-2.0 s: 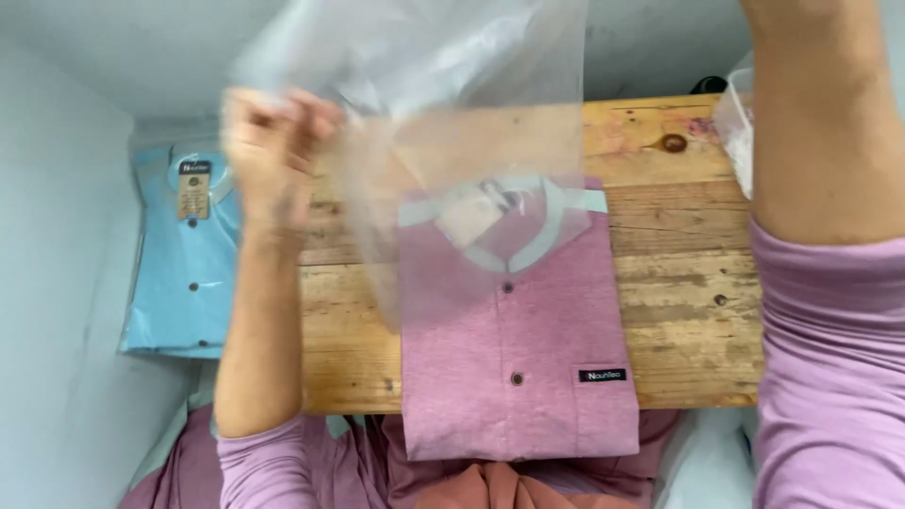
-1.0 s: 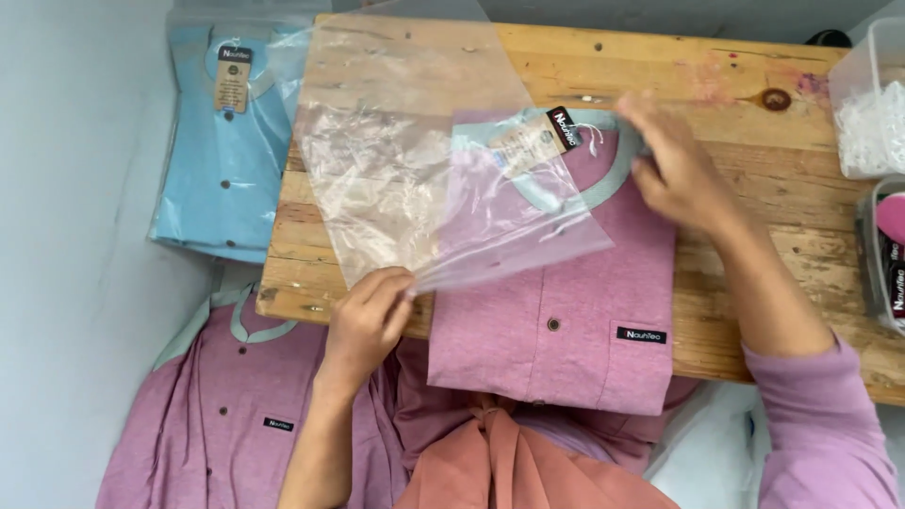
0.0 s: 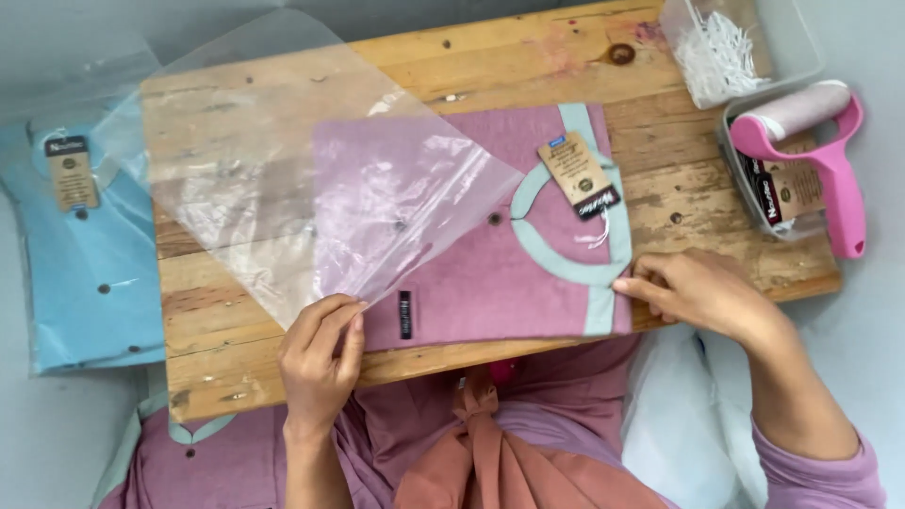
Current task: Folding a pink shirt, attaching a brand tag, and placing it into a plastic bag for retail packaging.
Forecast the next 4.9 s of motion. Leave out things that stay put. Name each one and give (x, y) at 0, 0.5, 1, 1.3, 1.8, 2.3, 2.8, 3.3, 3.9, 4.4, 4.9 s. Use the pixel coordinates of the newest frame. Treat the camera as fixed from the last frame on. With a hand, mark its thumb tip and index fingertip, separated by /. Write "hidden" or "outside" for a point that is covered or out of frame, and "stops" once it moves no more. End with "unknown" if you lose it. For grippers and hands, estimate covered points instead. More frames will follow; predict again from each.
folded pink shirt with tag: (470, 226) (474, 222) (466, 232) (467, 236) (452, 231) (437, 230) (624, 177) (590, 229) (549, 291) (495, 197) (395, 142)
clear plastic zip bag: (304, 170) (314, 166) (318, 191) (317, 196) (324, 207) (324, 207) (315, 170) (313, 166) (332, 172) (437, 182) (462, 178)
left hand: (362, 315)/(360, 305) (368, 323)/(367, 314) (379, 329)/(334, 341) (447, 354)/(399, 303) (556, 300)/(562, 282) (450, 330)/(422, 282) (350, 289)/(331, 297) (350, 277)/(342, 287) (393, 314)/(396, 289) (570, 338)/(583, 306) (561, 362)/(577, 325)
right hand: (619, 274)/(643, 285) (575, 215)/(564, 192) (544, 157)/(544, 94) (549, 164)/(568, 146) (577, 194)/(543, 195) (574, 250)/(562, 231) (748, 261)/(761, 238) unknown

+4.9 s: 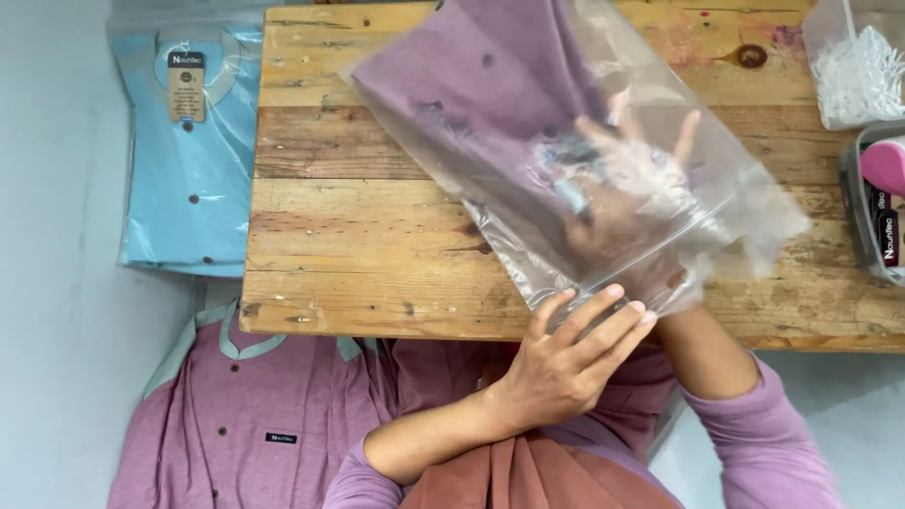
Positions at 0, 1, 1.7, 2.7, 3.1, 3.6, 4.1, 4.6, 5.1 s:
folded pink shirt with tag: (495, 99) (511, 124) (531, 171) (528, 184) (533, 184) (534, 179) (532, 172) stops
clear plastic zip bag: (566, 141) (546, 158) (540, 207) (537, 203) (541, 204) (542, 199) (542, 190) stops
left hand: (620, 349)/(650, 314) (464, 279)/(461, 240) (435, 173)/(440, 157) (534, 64)/(512, 17) (542, 76)/(524, 20) (541, 74)/(514, 21) (542, 75)/(520, 30) (554, 233)/(557, 193) (542, 311)/(557, 226)
right hand: (556, 190)/(558, 180) (621, 316)/(590, 278) (670, 310)/(651, 301) (542, 60)/(573, 8) (544, 71)/(574, 13) (543, 69)/(572, 11) (545, 161)/(547, 102) (551, 219)/(552, 155) (567, 293)/(565, 225)

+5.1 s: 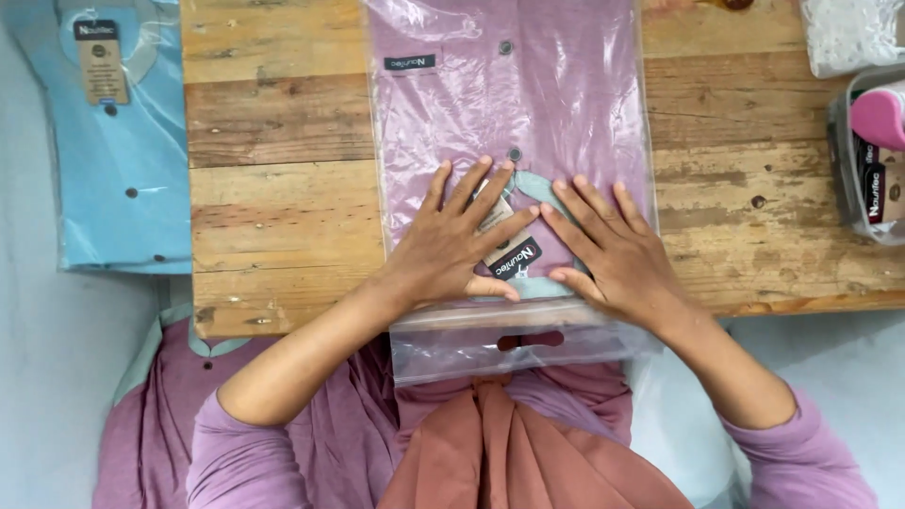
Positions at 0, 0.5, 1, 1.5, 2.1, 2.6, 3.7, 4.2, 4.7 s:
folded pink shirt with tag: (512, 141) (515, 142) (510, 133) (510, 133) (510, 133) (510, 133) (510, 133) (513, 137) (474, 153)
clear plastic zip bag: (515, 170) (519, 168) (516, 150) (522, 151) (513, 159) (506, 164) (511, 161) (519, 171) (506, 140)
left hand: (521, 297)/(533, 205) (515, 346)/(563, 287) (603, 342)/(621, 287) (614, 334)/(638, 288) (568, 339)/(589, 285) (439, 349)/(421, 306) (412, 333)/(417, 302) (563, 245)/(579, 216) (451, 65)/(446, 33)
right hand: (546, 276)/(541, 204) (580, 291)/(574, 222) (647, 277)/(651, 222) (645, 282)/(658, 221) (636, 284)/(676, 212) (630, 288)/(667, 216) (572, 284)/(571, 246) (393, 345)/(400, 306) (597, 246)/(608, 187)

